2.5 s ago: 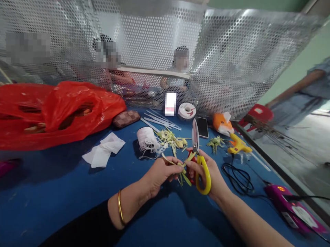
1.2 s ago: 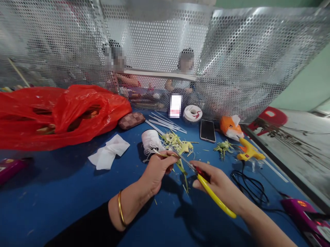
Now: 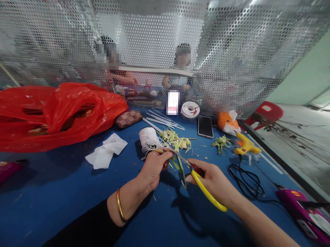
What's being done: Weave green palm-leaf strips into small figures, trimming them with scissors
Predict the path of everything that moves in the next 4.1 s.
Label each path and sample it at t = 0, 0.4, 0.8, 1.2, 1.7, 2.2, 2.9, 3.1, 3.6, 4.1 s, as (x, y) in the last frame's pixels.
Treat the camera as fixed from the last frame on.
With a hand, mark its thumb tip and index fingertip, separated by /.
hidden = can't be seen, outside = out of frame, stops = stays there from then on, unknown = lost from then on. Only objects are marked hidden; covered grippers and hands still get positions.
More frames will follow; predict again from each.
yellow and red handled scissors: (194, 173) (200, 161) (202, 157) (204, 156) (204, 156) (207, 155) (207, 155) (206, 156) (200, 161) (198, 169)
woven green palm-leaf figure: (172, 156) (174, 153) (179, 155) (182, 159) (182, 159) (182, 160) (183, 163) (183, 164) (166, 147) (165, 144)
left hand: (175, 154)/(172, 156) (176, 149)/(176, 151) (178, 154)/(178, 151) (180, 156)/(180, 156) (182, 157)/(180, 157) (174, 147)/(175, 152) (187, 161)/(182, 164) (190, 168)/(186, 165) (172, 147)/(171, 150) (168, 142)/(166, 144)
right hand: (185, 178)/(185, 174) (189, 165)/(188, 159) (191, 164)/(190, 152) (191, 163)/(192, 152) (192, 161)/(194, 152) (194, 160)/(193, 151) (194, 160)/(194, 150) (194, 160)/(194, 151) (196, 164)/(188, 157) (188, 172)/(186, 166)

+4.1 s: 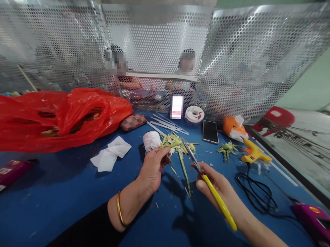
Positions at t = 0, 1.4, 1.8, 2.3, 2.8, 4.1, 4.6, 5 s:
yellow and red handled scissors: (203, 176) (201, 181) (205, 173) (205, 168) (214, 166) (199, 180) stops
woven green palm-leaf figure: (169, 149) (174, 152) (173, 152) (179, 160) (186, 168) (174, 151) stops
left hand: (172, 147)/(170, 149) (180, 154)/(178, 157) (178, 152)/(178, 153) (182, 159)/(181, 155) (190, 163)/(191, 165) (179, 154)/(175, 151) stops
right hand: (193, 180)/(191, 172) (190, 182)/(190, 184) (196, 174)/(190, 168) (195, 175)/(196, 163) (198, 171)/(201, 159) (189, 183)/(188, 174) (188, 185)/(187, 177) (188, 185)/(188, 183)

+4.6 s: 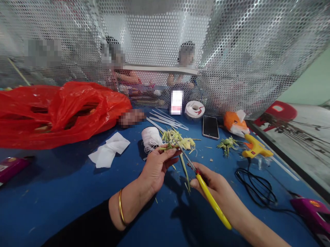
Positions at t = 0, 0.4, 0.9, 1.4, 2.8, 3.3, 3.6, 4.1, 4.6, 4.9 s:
yellow and red handled scissors: (198, 176) (198, 176) (197, 177) (199, 166) (198, 172) stops
woven green palm-leaf figure: (173, 147) (171, 145) (169, 144) (175, 148) (195, 164) (192, 162) (193, 163) (190, 168) (193, 168) (193, 170)
left hand: (177, 150)/(174, 146) (176, 148)/(173, 145) (173, 146)/(172, 144) (177, 148)/(179, 146) (192, 164)/(190, 167) (190, 162)/(188, 165) (190, 162)/(188, 166) (191, 160)/(191, 164) (197, 169)/(193, 166) (197, 171)/(195, 170)
right hand: (187, 180)/(186, 173) (187, 181)/(187, 179) (186, 181)/(188, 182) (202, 170)/(202, 160) (201, 160)/(201, 162) (199, 162)/(201, 167) (201, 162)/(203, 169) (199, 164)/(200, 171) (197, 166)/(200, 170) (197, 167)/(200, 171)

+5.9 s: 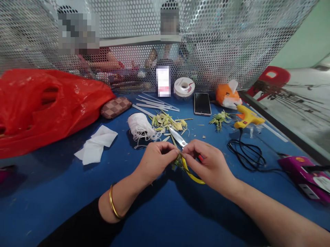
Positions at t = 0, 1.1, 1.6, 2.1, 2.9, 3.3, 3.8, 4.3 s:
woven green palm-leaf figure: (178, 160) (179, 159) (179, 161) (179, 162) (179, 162) (179, 160) (180, 153) (183, 150)
left hand: (180, 152)/(180, 156) (183, 151)/(181, 152) (182, 153)/(181, 156) (182, 153)/(181, 156) (182, 151)/(180, 154) (184, 148)/(183, 147) (186, 155)/(181, 144) (185, 152)/(181, 146)
right hand: (186, 154)/(185, 159) (183, 148)/(184, 153) (183, 153)/(185, 158) (187, 154)/(185, 159) (179, 152)/(183, 154) (180, 150)/(185, 154) (181, 148)/(186, 152) (189, 138)/(185, 143)

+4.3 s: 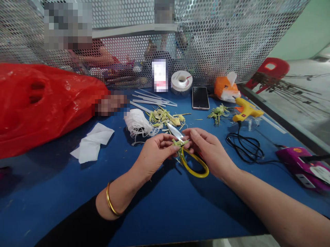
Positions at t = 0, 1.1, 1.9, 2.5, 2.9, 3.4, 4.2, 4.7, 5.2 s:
woven green palm-leaf figure: (181, 145) (178, 145) (181, 157) (180, 156) (181, 154) (182, 155) (182, 159) (179, 155) (180, 147)
left hand: (183, 147)/(179, 141) (177, 140)/(174, 141) (181, 148)/(181, 151) (180, 147)/(179, 149) (180, 146)/(179, 149) (182, 147)/(182, 149) (180, 150)/(181, 152) (180, 148)/(179, 151) (178, 141)/(178, 144)
right hand: (186, 132)/(183, 138) (182, 139)/(182, 140) (180, 146)/(183, 150) (181, 145)/(183, 149) (180, 145)/(183, 148) (181, 144)/(184, 148) (181, 146)/(183, 152) (182, 145)/(183, 150) (180, 140)/(180, 143)

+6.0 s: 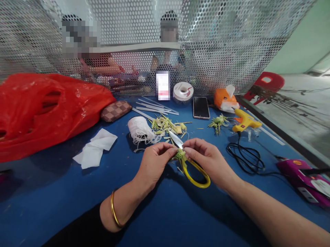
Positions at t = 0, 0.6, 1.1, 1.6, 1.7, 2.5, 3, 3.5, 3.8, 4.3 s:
woven green palm-leaf figure: (180, 154) (183, 151) (184, 151) (168, 140) (171, 143) (173, 147) (175, 145) (175, 145) (173, 145) (171, 148)
left hand: (179, 149)/(179, 151) (187, 154)/(183, 154) (185, 153)/(183, 155) (175, 146)/(172, 147) (178, 149)/(175, 151) (173, 144)/(172, 147) (168, 137)/(171, 138) (173, 143)/(173, 146) (171, 142)/(171, 147) (178, 147)/(175, 151)
right hand: (183, 149)/(183, 149) (183, 150)/(184, 152) (186, 144)/(186, 152) (174, 152)/(175, 158) (169, 158)/(169, 160) (175, 155)/(176, 165) (179, 153)/(182, 162) (177, 153)/(180, 165) (176, 155)/(179, 165) (174, 163)/(179, 173)

